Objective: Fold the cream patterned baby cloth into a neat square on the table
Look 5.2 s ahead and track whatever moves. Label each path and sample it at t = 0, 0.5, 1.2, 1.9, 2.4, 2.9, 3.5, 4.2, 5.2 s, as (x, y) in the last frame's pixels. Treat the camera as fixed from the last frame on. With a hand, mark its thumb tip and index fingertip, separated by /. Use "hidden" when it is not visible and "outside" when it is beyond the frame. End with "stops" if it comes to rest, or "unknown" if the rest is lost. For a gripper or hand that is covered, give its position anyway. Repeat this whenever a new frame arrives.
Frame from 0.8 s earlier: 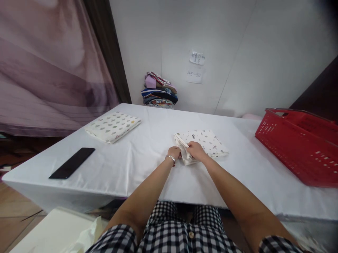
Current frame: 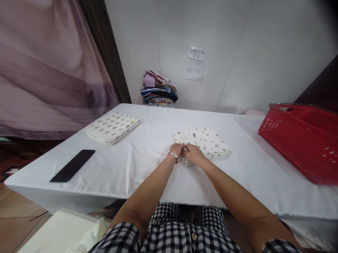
cream patterned baby cloth: (202, 144) (201, 143) (202, 144) (202, 143) (200, 142) (201, 140) (200, 140) (200, 148) (198, 150)
left hand: (184, 143)/(184, 147) (182, 147)/(185, 150) (182, 141)/(181, 145) (176, 132)/(175, 135) (180, 132)/(176, 131) (199, 153)/(197, 147) (198, 158)/(200, 151) (180, 158)/(188, 156) (194, 144)/(190, 136)
right hand: (185, 152)/(184, 150) (186, 153)/(183, 155) (185, 164)/(182, 160) (185, 164)/(180, 159) (184, 164)/(181, 158) (230, 148)/(226, 147) (225, 143)/(226, 145) (222, 162)/(225, 166) (206, 145)/(211, 138)

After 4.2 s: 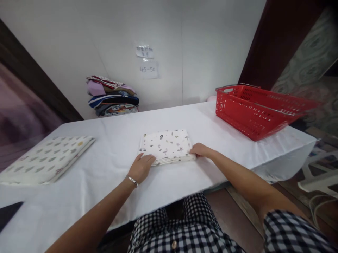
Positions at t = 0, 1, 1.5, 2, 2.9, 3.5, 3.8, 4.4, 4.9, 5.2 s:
cream patterned baby cloth: (167, 147) (167, 150) (168, 150) (165, 149) (156, 147) stops
left hand: (148, 165)/(157, 159) (161, 145)/(156, 138) (157, 146)/(153, 139) unknown
right hand: (191, 152)/(194, 154) (172, 142)/(177, 134) (177, 141)/(180, 135) (184, 148)/(186, 138) (181, 147)/(187, 153) (185, 149)/(185, 146) (184, 153)/(182, 148) (185, 152)/(182, 146) (186, 152)/(184, 150) (185, 152)/(184, 151)

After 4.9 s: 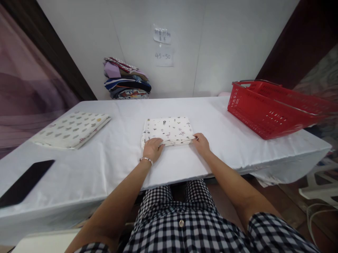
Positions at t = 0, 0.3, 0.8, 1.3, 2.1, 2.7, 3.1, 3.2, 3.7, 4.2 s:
left hand: (163, 144)/(163, 141) (162, 143)/(163, 140) (163, 143)/(163, 141) (160, 142)/(161, 140) (160, 144)/(162, 142) (157, 144)/(160, 142) (153, 144)/(159, 142) (153, 146)/(159, 143) (151, 147)/(158, 143) (148, 134)/(145, 137)
right hand: (195, 139)/(193, 137) (194, 140)/(193, 138) (194, 139)/(193, 138) (193, 138)/(190, 136) (190, 141)/(187, 140) (189, 141)/(187, 140) (189, 142)/(186, 140) (190, 142)/(186, 141) (173, 146)/(170, 139) (174, 147)/(170, 139)

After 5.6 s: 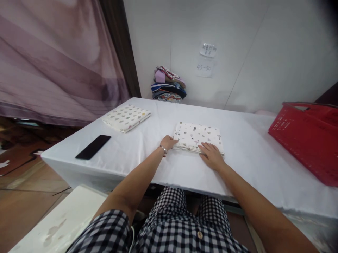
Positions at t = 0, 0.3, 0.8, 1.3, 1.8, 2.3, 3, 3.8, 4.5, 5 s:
cream patterned baby cloth: (198, 138) (198, 138) (199, 139) (198, 140) (198, 137) (198, 135) (199, 135) (198, 135) (199, 148) (196, 151)
left hand: (178, 141)/(173, 141) (177, 141)/(173, 140) (180, 128)/(176, 131) unknown
right hand: (202, 155)/(199, 146) (202, 155)/(199, 146) (217, 134)/(222, 131) (214, 131)/(219, 129) (215, 134)/(218, 131) (223, 144)/(221, 144) (217, 151)/(214, 144) (221, 149)/(212, 143) (229, 130)/(229, 122) (217, 133)/(216, 132)

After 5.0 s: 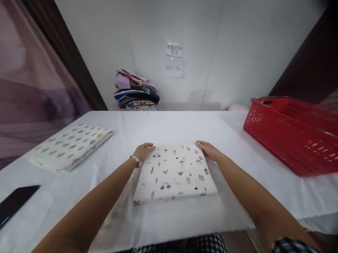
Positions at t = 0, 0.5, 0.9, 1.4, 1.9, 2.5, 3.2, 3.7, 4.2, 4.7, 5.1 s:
cream patterned baby cloth: (175, 172) (174, 156) (169, 152) (186, 152) (188, 155) stops
left hand: (155, 147)/(153, 146) (150, 149)/(150, 148) (147, 151)/(143, 148) (178, 181)/(171, 170) (157, 145)/(154, 141) (165, 164)/(161, 158) (176, 171)/(178, 165) (175, 166)/(176, 165) (172, 168)/(177, 163) (169, 172)/(178, 166) (176, 176)/(184, 165)
right hand: (196, 144)/(195, 142) (177, 124)/(178, 116) (187, 137)/(192, 130) (200, 142)/(201, 130) (190, 190)/(186, 174) (222, 170)/(212, 162) (214, 164)/(208, 161) (215, 166)/(209, 161) (219, 166)/(212, 163) (220, 169)/(212, 165) (209, 173)/(201, 161)

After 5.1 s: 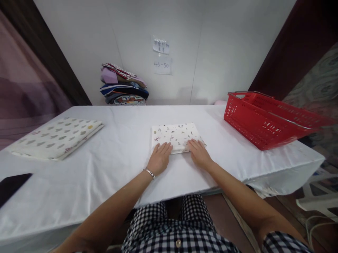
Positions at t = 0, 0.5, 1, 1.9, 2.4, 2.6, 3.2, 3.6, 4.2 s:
cream patterned baby cloth: (176, 138) (176, 139) (177, 139) (174, 143) (176, 143) (177, 144) (178, 146) (177, 142) (173, 123)
left hand: (166, 156)/(173, 147) (162, 160)/(166, 152) (156, 145)/(153, 143) (166, 145)/(162, 138) stops
right hand: (194, 152)/(187, 143) (198, 154)/(194, 147) (200, 140)/(201, 136) (170, 139)/(173, 130) (184, 132)/(186, 128) (186, 132)/(187, 130) (179, 134)/(178, 133) (179, 129)/(177, 126) (182, 130)/(178, 129)

